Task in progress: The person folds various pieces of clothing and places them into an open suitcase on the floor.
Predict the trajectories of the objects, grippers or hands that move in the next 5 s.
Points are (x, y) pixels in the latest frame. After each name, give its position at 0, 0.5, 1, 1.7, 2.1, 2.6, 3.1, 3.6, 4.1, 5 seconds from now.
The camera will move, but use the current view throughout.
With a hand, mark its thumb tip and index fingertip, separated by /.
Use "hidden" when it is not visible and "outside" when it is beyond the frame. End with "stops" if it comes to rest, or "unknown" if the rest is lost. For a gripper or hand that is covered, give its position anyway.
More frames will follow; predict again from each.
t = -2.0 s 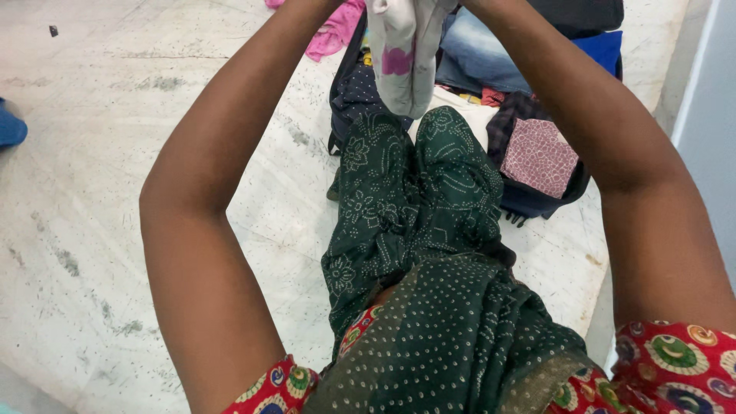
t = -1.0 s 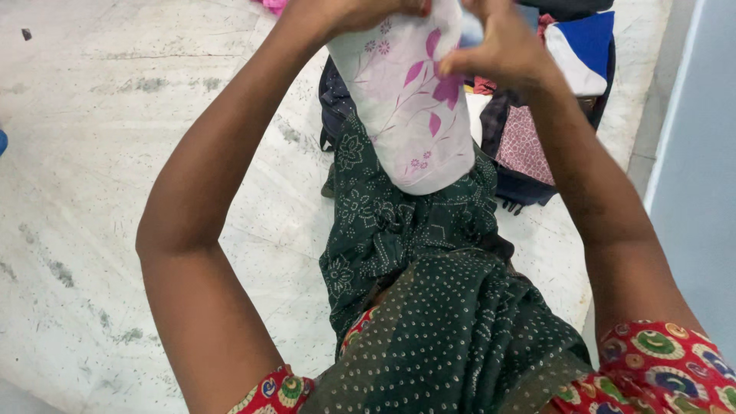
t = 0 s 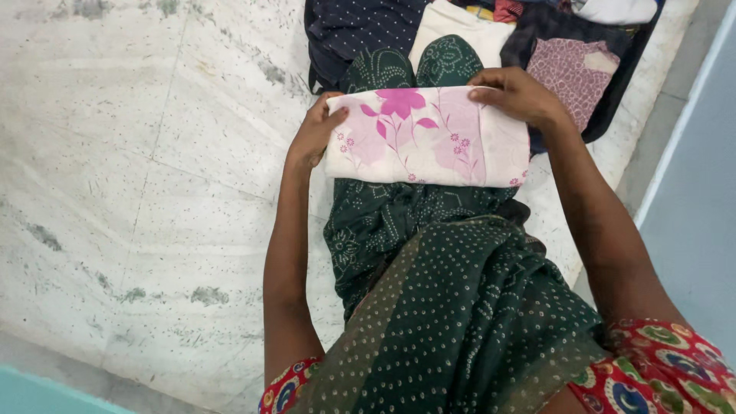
white cloth with pink flowers: (425, 136) (429, 138) (425, 138) (417, 119) (415, 114) (414, 121) (406, 110) (419, 125) (443, 128) (518, 63)
left hand: (349, 108)/(348, 97) (338, 98)/(339, 102) (355, 90)/(338, 76) (337, 167)/(341, 159) (354, 165)/(345, 142) (350, 177)/(341, 170) (409, 122)/(399, 85) (348, 132)/(305, 113) (336, 137)/(332, 130) (354, 42)/(343, 19)
right hand: (470, 97)/(467, 93) (511, 102)/(509, 106) (501, 112)/(500, 100) (508, 169)/(503, 168) (490, 162)/(495, 146) (482, 178)/(484, 169) (402, 134)/(416, 89) (487, 124)/(504, 96) (484, 128)/(491, 107) (576, 67)/(601, 15)

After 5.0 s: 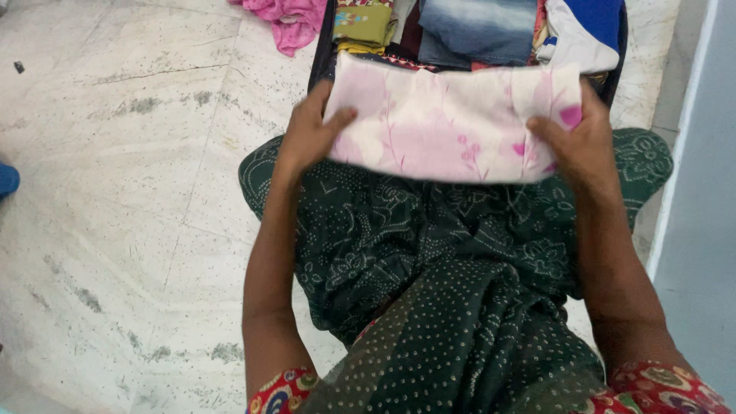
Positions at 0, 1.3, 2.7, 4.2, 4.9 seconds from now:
white cloth with pink flowers: (453, 123) (429, 53) (448, 21) stops
left hand: (351, 112)/(342, 95) (397, 91)/(387, 60) (386, 275)/(526, 314) (380, 299)/(398, 292) (394, 285)/(403, 269)
right hand: (532, 123)/(545, 84) (451, 97)/(465, 74) (460, 133)/(460, 119) (468, 148)/(462, 143) (465, 151)/(461, 148)

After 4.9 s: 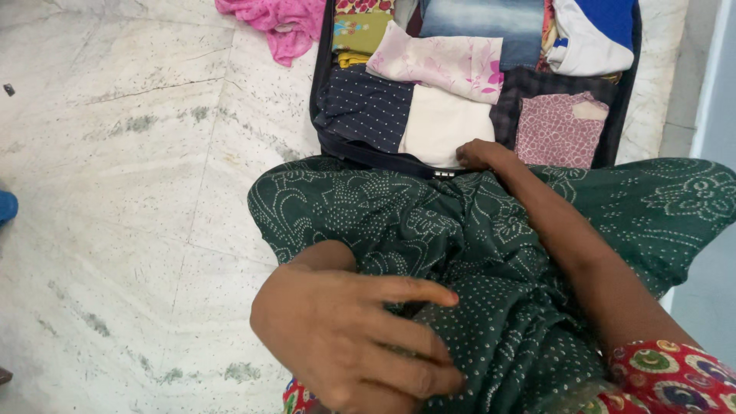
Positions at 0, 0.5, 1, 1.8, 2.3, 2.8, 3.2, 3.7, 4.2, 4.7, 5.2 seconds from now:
white cloth with pink flowers: (438, 64) (438, 64) (438, 64) (475, 80) (466, 86) (480, 85) (483, 77) (478, 79) (479, 77) (483, 80) (445, 49)
red-patterned cloth with olive green border: (361, 18) (361, 18) (366, 11) (370, 4) (399, 3) outside (404, 9) (409, 17) outside outside outside
left hand: (395, 409)/(404, 383) (431, 372)/(437, 326) (418, 1)/(393, 1) (419, 99)/(400, 71) (415, 119)/(409, 90) (417, 119)/(412, 89) (416, 119)/(410, 89) (415, 120)/(410, 90) (418, 87)/(402, 62) (422, 68)/(409, 57) (370, 31)/(356, 22)
right hand: (463, 165)/(459, 160) (459, 164)/(458, 161) (455, 160)/(453, 157) (408, 15)/(412, 20) (433, 26)/(441, 29) (391, 51)/(402, 16) (393, 30)/(409, 17) (365, 30)/(379, 0) (445, 39)/(439, 19) (508, 71)/(511, 47) (501, 43)/(508, 31)

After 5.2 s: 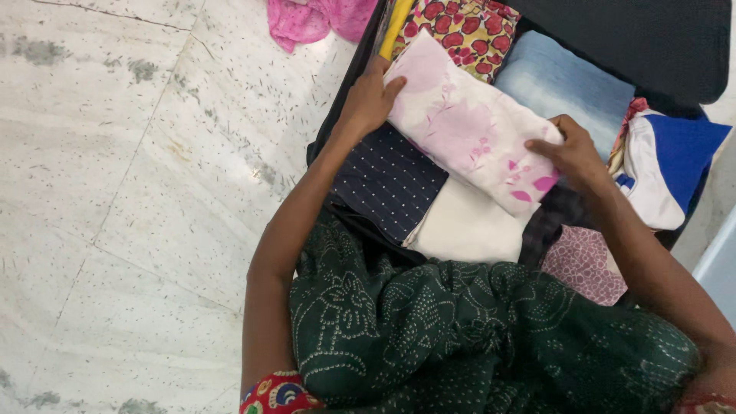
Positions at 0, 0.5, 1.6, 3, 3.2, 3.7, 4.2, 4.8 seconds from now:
white cloth with pink flowers: (471, 122) (445, 115) (463, 113) stops
left hand: (405, 83)/(391, 60) (431, 141)/(439, 98) (371, 182)/(377, 163) (456, 203)/(457, 178) (452, 197)/(454, 171) (432, 177)/(432, 150) (440, 174)/(445, 143) (423, 177)/(425, 147)
right hand: (530, 146)/(540, 135) (450, 190)/(451, 151) (490, 248)/(500, 223) (553, 127)/(572, 129) (547, 136)/(570, 132) (472, 200)/(468, 173) (669, 175)/(677, 159) (585, 136)/(601, 122)

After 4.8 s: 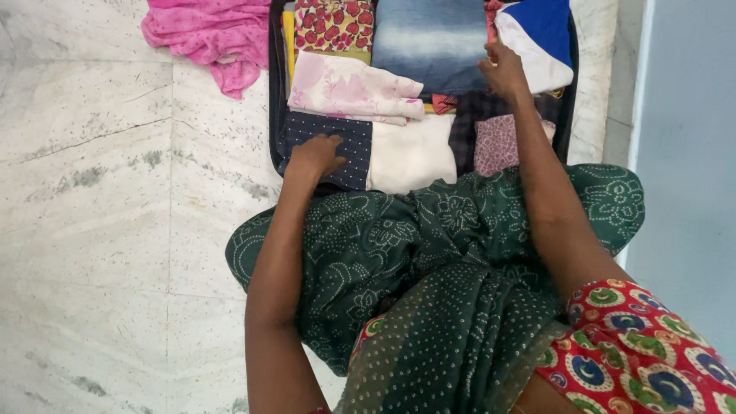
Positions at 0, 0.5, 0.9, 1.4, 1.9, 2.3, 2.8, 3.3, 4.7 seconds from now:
faded blue jeans: (431, 44) (434, 45) (432, 42) (350, 101) (357, 122) (356, 142) (351, 147) (341, 149) (404, 117)
left hand: (344, 162)/(338, 138) (345, 165)/(340, 144) (347, 163)/(342, 141) (343, 159)/(332, 152) (327, 155)/(326, 140) (330, 173)/(324, 154) (332, 170)/(326, 167) (300, 174)/(295, 163) (350, 135)/(330, 114)
right hand: (477, 63)/(487, 45) (465, 55)/(479, 55) (457, 51)/(465, 39) (356, 160)/(345, 153) (355, 177)/(347, 173) (382, 133)/(389, 110) (362, 136)/(360, 119) (342, 128)/(338, 112) (444, 120)/(447, 112)

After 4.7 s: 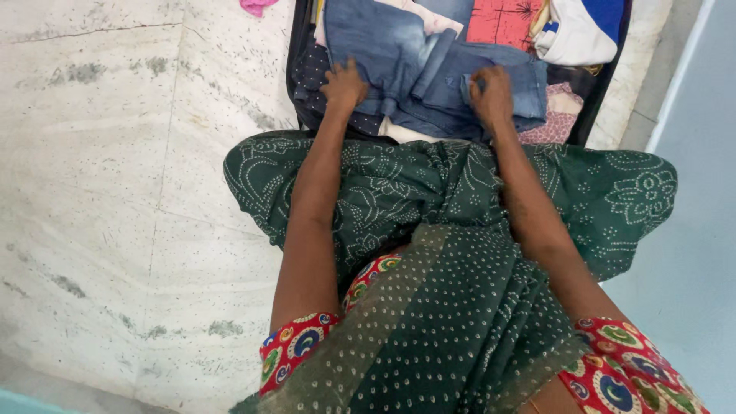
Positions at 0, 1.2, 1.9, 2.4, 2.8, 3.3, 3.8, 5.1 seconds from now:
faded blue jeans: (428, 71) (423, 77) (440, 80) (471, 90) (468, 87) (471, 82) (436, 72) (418, 84)
left hand: (366, 84)/(348, 57) (319, 68)/(310, 59) (372, 55)/(363, 28) (432, 83)/(423, 57) (411, 69)/(389, 54) (415, 52)/(427, 31) (457, 76)/(455, 27) (409, 80)/(379, 76)
right hand: (470, 82)/(474, 74) (398, 111)/(389, 92) (510, 66)/(511, 58) (513, 73)/(515, 65) (555, 82)/(572, 76) (536, 85)/(545, 88) (464, 83)/(473, 79) (443, 75)/(448, 63)

